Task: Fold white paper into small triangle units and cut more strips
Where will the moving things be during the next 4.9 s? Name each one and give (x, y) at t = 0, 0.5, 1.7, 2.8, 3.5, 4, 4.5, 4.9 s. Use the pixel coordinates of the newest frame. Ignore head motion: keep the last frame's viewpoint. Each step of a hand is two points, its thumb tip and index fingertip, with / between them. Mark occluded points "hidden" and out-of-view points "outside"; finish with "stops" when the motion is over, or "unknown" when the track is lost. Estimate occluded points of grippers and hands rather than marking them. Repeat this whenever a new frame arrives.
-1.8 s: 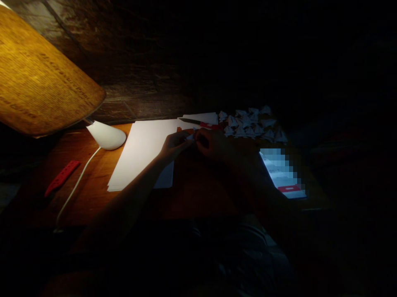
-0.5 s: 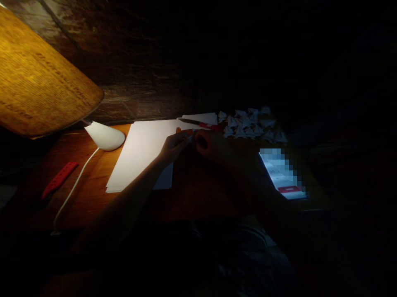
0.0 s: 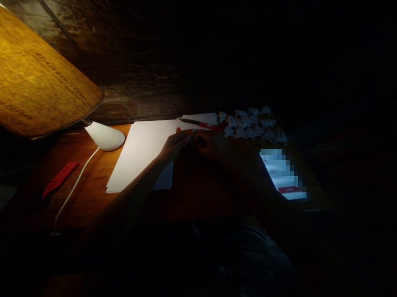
left hand: (193, 140)/(191, 143) (190, 137)/(188, 140) (191, 138)/(197, 134) stops
right hand: (196, 144)/(194, 145) (196, 143)/(193, 143) (194, 144)/(192, 142) (195, 143)/(193, 142) (194, 144)/(192, 144) (193, 141)/(194, 129) (191, 139)/(194, 137) (189, 138)/(195, 138)

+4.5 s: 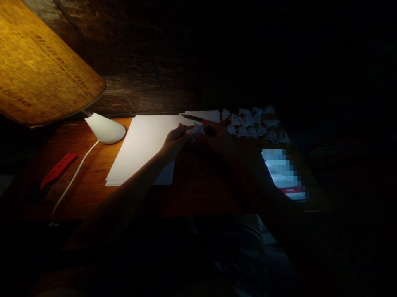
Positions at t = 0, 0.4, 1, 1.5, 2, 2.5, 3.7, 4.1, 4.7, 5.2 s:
left hand: (193, 134)/(195, 133) (194, 135)/(197, 131) (195, 135)/(188, 137) (197, 137)/(192, 138) (198, 141)/(192, 142) (199, 140)/(194, 142) (199, 141)/(193, 142) (200, 146)/(193, 144) (197, 142)/(191, 141) (197, 140)/(191, 140)

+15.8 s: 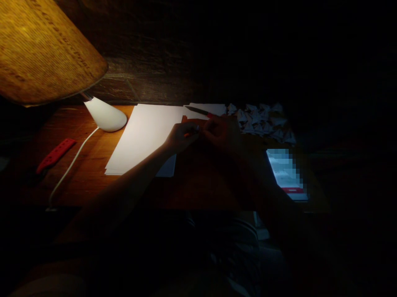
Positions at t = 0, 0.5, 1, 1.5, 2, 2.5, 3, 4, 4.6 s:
left hand: (199, 136)/(198, 134) (200, 134)/(199, 133) (202, 135)/(200, 135) (201, 138)/(200, 137) (203, 135)/(199, 137) (202, 136)/(197, 138) (201, 135)/(196, 137) (200, 126)/(189, 131) (200, 129)/(191, 132)

